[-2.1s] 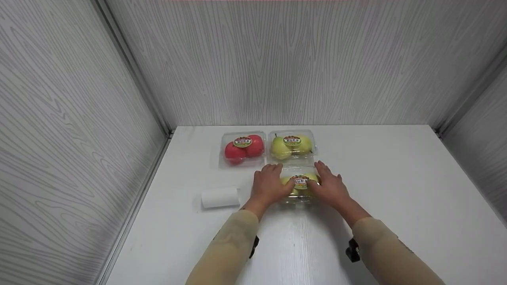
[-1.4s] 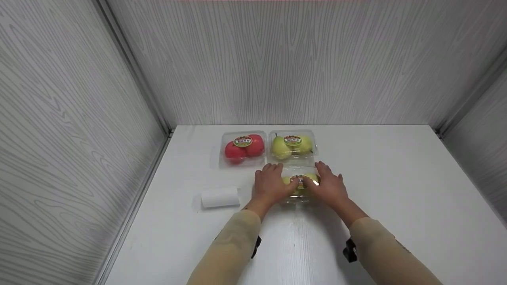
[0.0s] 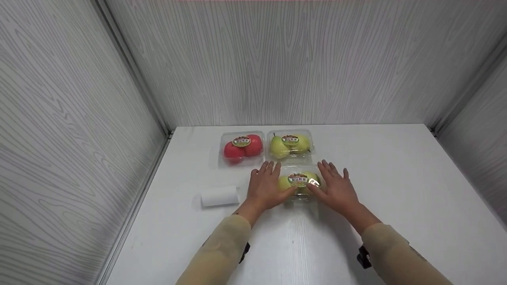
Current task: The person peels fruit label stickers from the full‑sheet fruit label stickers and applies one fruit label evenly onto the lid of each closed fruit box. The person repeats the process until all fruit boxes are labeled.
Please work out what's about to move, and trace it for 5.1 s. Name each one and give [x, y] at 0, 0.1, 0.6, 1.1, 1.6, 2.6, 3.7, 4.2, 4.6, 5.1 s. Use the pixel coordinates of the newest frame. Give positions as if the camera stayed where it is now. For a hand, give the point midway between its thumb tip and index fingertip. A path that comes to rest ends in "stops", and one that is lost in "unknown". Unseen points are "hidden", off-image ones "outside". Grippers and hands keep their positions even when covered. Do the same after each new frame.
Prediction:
oval fruit label sticker: [298, 180] [298, 180] [298, 180] [299, 180] [307, 178] [328, 173] [347, 162] [346, 154] [345, 149] [343, 143]
clear plastic box of yellow pears: [298, 184] [298, 184] [298, 184] [298, 184] [307, 182] [328, 179] [345, 168] [345, 160] [344, 155] [341, 149]
left hand: [284, 171] [284, 175] [282, 190] [283, 193] [292, 192] unknown
right hand: [310, 170] [312, 174] [317, 189] [317, 191] [326, 190] [347, 187] [364, 174] [363, 165] [362, 159] [359, 152]

